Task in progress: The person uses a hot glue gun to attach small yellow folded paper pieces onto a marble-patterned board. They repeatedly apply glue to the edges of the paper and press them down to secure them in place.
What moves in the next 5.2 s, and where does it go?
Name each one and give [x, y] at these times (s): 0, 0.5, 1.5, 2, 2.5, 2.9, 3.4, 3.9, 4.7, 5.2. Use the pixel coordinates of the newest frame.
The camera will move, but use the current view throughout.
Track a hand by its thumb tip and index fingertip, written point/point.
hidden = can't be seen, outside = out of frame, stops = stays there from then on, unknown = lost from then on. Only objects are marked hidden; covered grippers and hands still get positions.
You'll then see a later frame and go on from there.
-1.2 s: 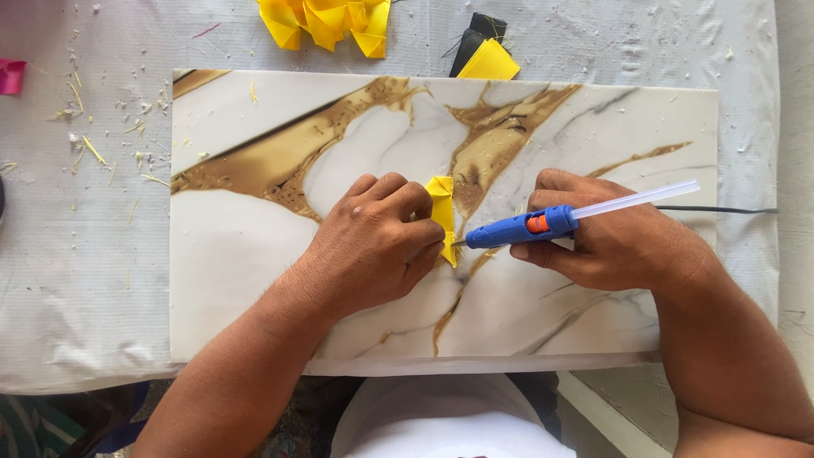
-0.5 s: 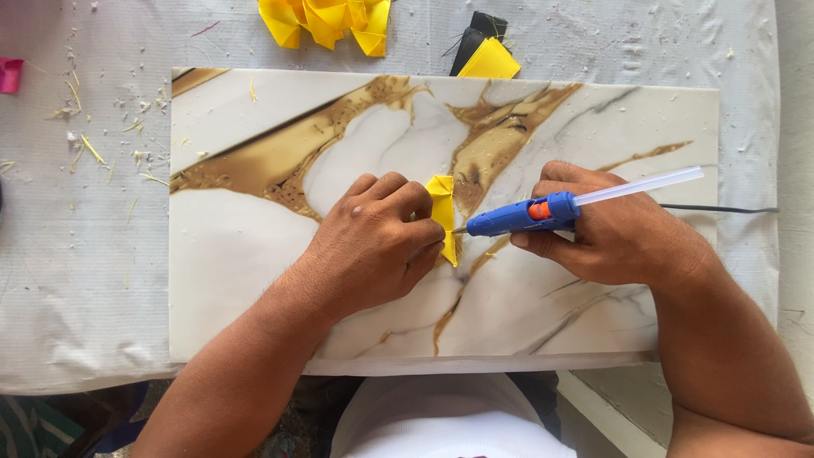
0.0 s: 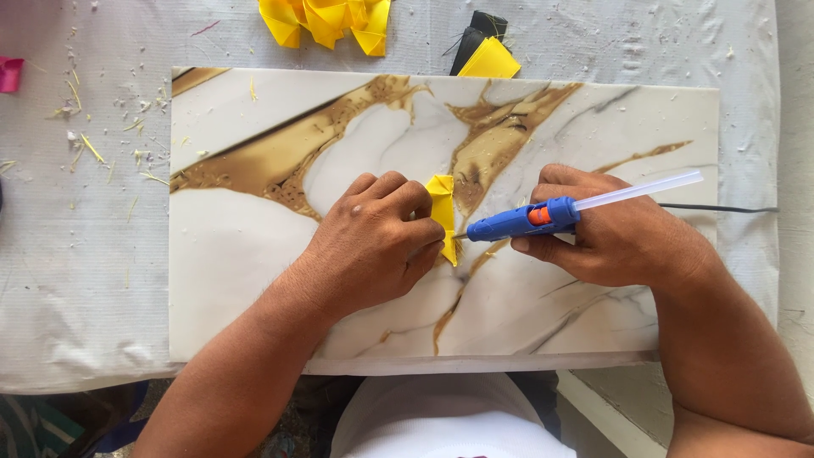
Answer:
blue hot glue gun: [541, 218] [588, 178] [595, 104] stops
left hand: [443, 238]/[423, 244] [442, 241]/[429, 241] [436, 242]/[424, 248] [430, 247]/[417, 252] [428, 248]/[413, 254] [429, 249]/[417, 253] [440, 247]/[419, 247] [454, 237]/[432, 240] [453, 237]/[439, 236] [451, 243]/[448, 239]
right hand: [517, 245]/[552, 233] [560, 220]/[543, 182] [533, 178]/[548, 162] [454, 264]/[458, 255] [460, 263]/[468, 255] [453, 267]/[461, 256] [460, 234]/[462, 231] [459, 227]/[461, 224] [473, 229]/[460, 216] [471, 233]/[458, 219]

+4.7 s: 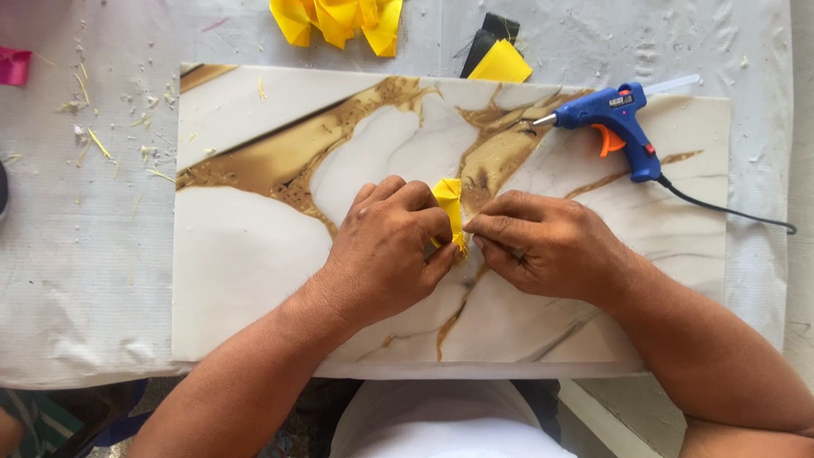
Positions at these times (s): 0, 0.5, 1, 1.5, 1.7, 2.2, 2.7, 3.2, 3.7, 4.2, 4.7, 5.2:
left hand: [460, 243]/[445, 241] [458, 249]/[454, 245] [458, 246]/[444, 248] [457, 246]/[443, 250] [457, 245]/[442, 251] [458, 244]/[443, 251] [447, 237]/[453, 241] [462, 262]/[456, 246] [464, 260]/[452, 248] [467, 285]/[444, 263] [456, 267]/[438, 263] [453, 277]/[437, 263]
right hand: [480, 236]/[468, 222] [478, 240]/[465, 225] [477, 236]/[465, 225] [480, 235]/[464, 224] [481, 234]/[465, 227] [478, 244]/[464, 232] [476, 246]/[462, 231] [482, 242]/[464, 234] [475, 244]/[462, 234] [483, 241]/[467, 241] [471, 253]/[465, 242] [467, 254]/[465, 245]

